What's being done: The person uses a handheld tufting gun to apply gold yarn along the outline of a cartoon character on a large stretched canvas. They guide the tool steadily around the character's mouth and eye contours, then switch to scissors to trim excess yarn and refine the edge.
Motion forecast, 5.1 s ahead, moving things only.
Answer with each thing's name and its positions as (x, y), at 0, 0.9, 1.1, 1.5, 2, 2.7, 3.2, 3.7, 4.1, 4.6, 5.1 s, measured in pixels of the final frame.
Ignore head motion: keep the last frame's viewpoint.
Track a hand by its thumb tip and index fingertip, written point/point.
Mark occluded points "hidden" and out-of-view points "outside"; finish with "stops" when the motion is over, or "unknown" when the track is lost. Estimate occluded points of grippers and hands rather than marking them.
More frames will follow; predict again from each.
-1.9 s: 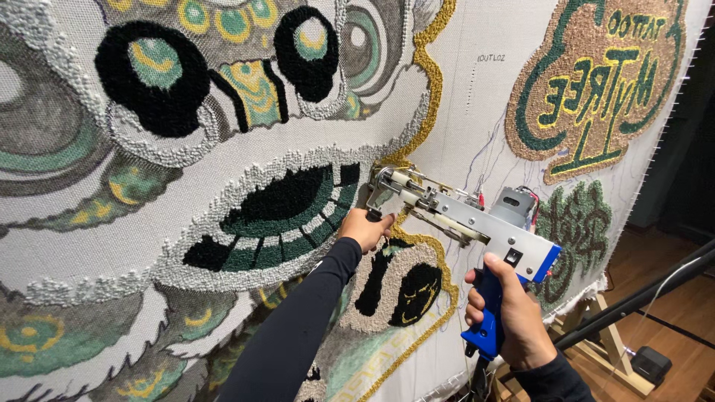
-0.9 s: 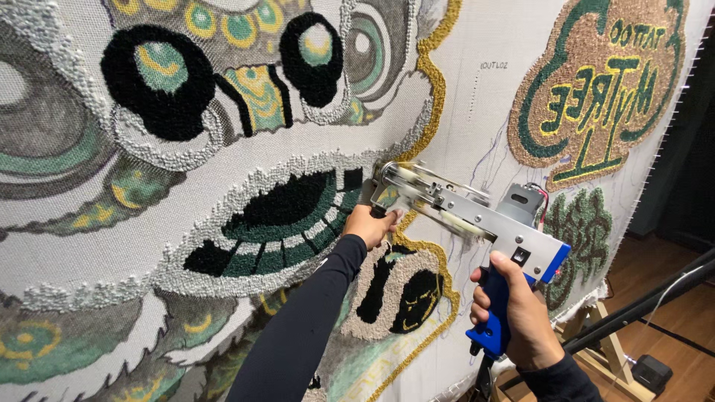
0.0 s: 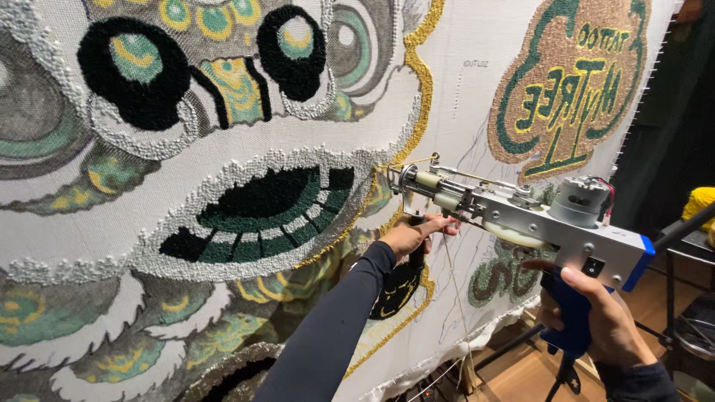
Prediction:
blue and silver tufting gun: (531, 227) (508, 235) (480, 184) (348, 180) (321, 287) (359, 303) (403, 319) (427, 317) (428, 309) (412, 314) (406, 311)
strand of gold yarn: (456, 290) (443, 369) (416, 309) (399, 309) (481, 248) outside outside outside outside outside outside
left hand: (445, 220)/(453, 226) (424, 272)/(435, 270) (385, 237)/(396, 234) (270, 234)/(286, 230) (232, 328)/(242, 318) (267, 340)/(279, 334) (316, 346)/(324, 349) (343, 348)/(344, 349) (358, 328)/(343, 349) (350, 316)/(329, 340) (345, 315)/(329, 340)
right hand: (569, 271)/(536, 274) (522, 330)/(472, 302) (447, 375)/(448, 375) (601, 344)/(616, 364) outside (459, 333)/(410, 338) (462, 345)/(436, 367) (475, 346)/(454, 363) (466, 354)/(463, 342) (473, 351)/(462, 321) (472, 338)/(463, 305)

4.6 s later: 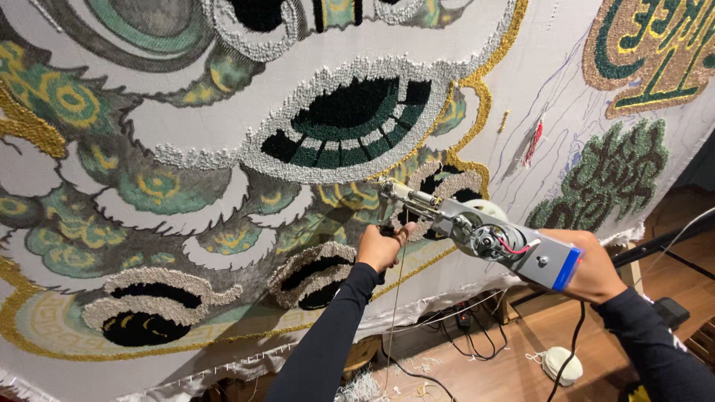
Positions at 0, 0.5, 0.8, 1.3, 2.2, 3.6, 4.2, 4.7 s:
blue and silver tufting gun: (475, 229) (469, 227) (465, 226) (461, 224) (425, 215) (419, 211) (413, 210) (412, 211)
strand of gold yarn: (395, 307) (393, 308) (385, 305) (389, 304) (360, 292) (363, 290) hidden hidden
left hand: (415, 225)/(393, 243) (410, 224)/(392, 244) (406, 222)/(389, 242) (396, 223)/(383, 232) (339, 212)/(324, 213) (333, 211)/(321, 210) (329, 211)/(317, 210) (326, 213)/(314, 208)
right hand: (531, 265)/(525, 240) (531, 256)/(527, 228) (528, 254)/(523, 227) (522, 255)/(516, 224) (485, 238)/(468, 204) (473, 227)/(458, 197) (468, 227)/(453, 197) (464, 230)/(451, 202)

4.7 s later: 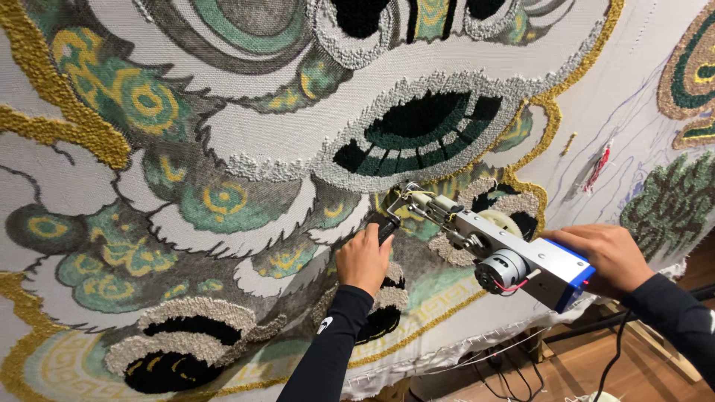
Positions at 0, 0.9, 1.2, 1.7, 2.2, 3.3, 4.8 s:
blue and silver tufting gun: (494, 240) (486, 241) (484, 244) (481, 243) (476, 245) (461, 247) (454, 257)
left hand: (389, 237)/(374, 231) (381, 238)/(366, 231) (378, 238)/(363, 235) (375, 238)/(358, 233) (369, 237)/(353, 235) (353, 236)/(337, 233) (341, 235)/(323, 231)
right hand: (556, 265)/(540, 232) (549, 268)/(535, 234) (544, 271)/(533, 239) (536, 272)/(530, 240) (532, 274)/(526, 244) (514, 280)/(509, 249) (502, 292)/(503, 261)

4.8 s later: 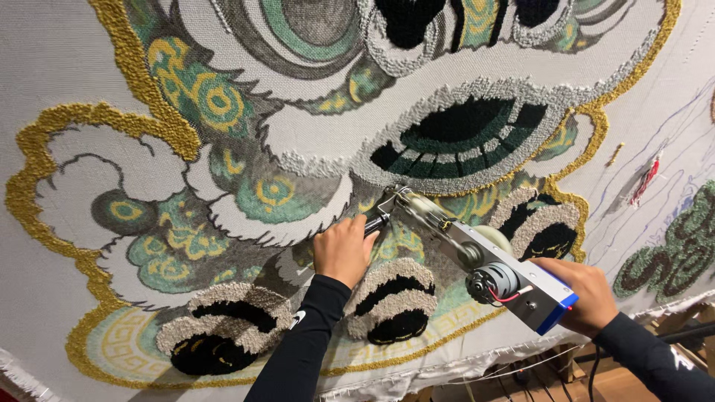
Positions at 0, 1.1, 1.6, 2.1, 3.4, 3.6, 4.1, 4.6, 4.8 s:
blue and silver tufting gun: (483, 257) (475, 259) (467, 258) (465, 258) (454, 256) (451, 256) (447, 253) (438, 249) (437, 247)
left hand: (375, 233)/(358, 229) (365, 229)/(347, 222) (356, 226)/(338, 218) (354, 224)/(336, 215) (340, 217)/(323, 208) (340, 216)/(321, 210) (336, 213)/(319, 203) (329, 209)/(312, 200) (328, 207)/(311, 200)
right hand: (530, 293)/(531, 263) (521, 304)/(519, 272) (508, 303)/(508, 272) (507, 308)/(508, 272) (494, 307)/(496, 280) (492, 308)/(493, 277) (491, 311)/(486, 278) (480, 307)/(477, 275) (478, 308)/(477, 276)

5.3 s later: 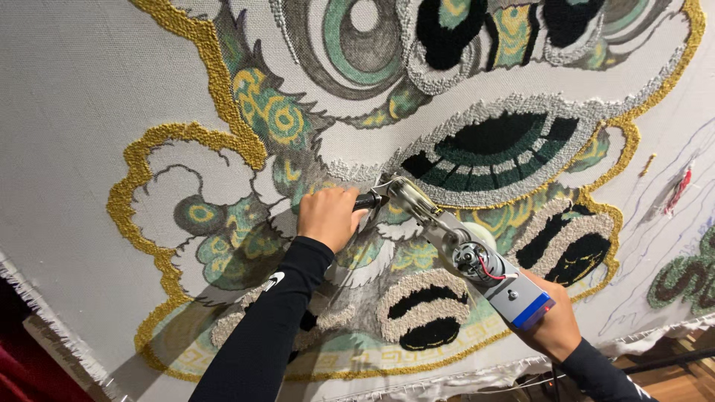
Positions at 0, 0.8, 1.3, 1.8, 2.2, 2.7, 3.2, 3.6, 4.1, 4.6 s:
blue and silver tufting gun: (467, 248) (465, 244) (467, 241) (515, 256) (587, 281) (657, 333) (660, 347) (662, 332) (664, 326) (658, 324)
strand of gold yarn: hidden hidden hidden (461, 269) (515, 350) (590, 374) (560, 380) (572, 383) (569, 380) (553, 375)
left hand: (365, 210)/(349, 204) (360, 207)/(345, 199) (359, 206)/(346, 195) (432, 256)/(420, 253) (497, 272)/(501, 273) (574, 310)/(567, 297) (557, 323)/(556, 305) (572, 315)/(567, 317) (571, 308)/(565, 306) (563, 308)/(556, 302)
right hand: (504, 309)/(502, 284) (489, 307)/(491, 292) (481, 303)/(484, 290) (549, 327)/(552, 311) (618, 351)/(619, 343) (669, 400)/(656, 397) outside (697, 395)/(681, 399) (685, 389)/outside (677, 386)/(665, 382)

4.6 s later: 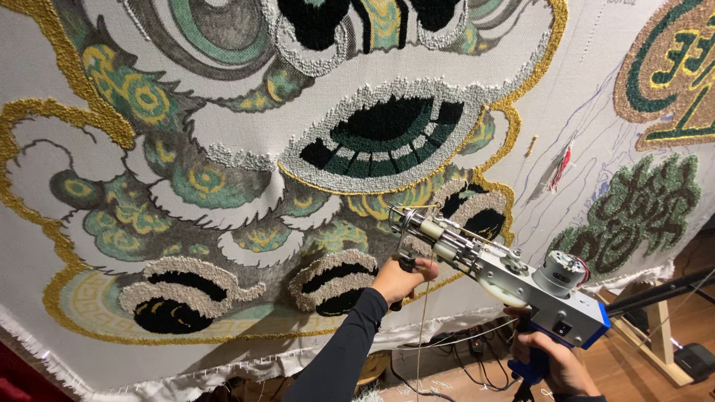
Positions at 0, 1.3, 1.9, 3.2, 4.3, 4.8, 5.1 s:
blue and silver tufting gun: (514, 284) (486, 245) (477, 242) (450, 219) (440, 215) stops
strand of gold yarn: (421, 329) (416, 307) (415, 304) hidden hidden hidden hidden
left hand: (435, 272)/(434, 267) (425, 238)/(427, 240) (426, 230)/(427, 234) (376, 218)/(367, 215) (368, 219)/(360, 218) stops
right hand: (527, 336)/(521, 333) (514, 293)/(519, 273) (505, 283)/(509, 257) (499, 245)/(492, 221) (483, 235)/(478, 210) stops

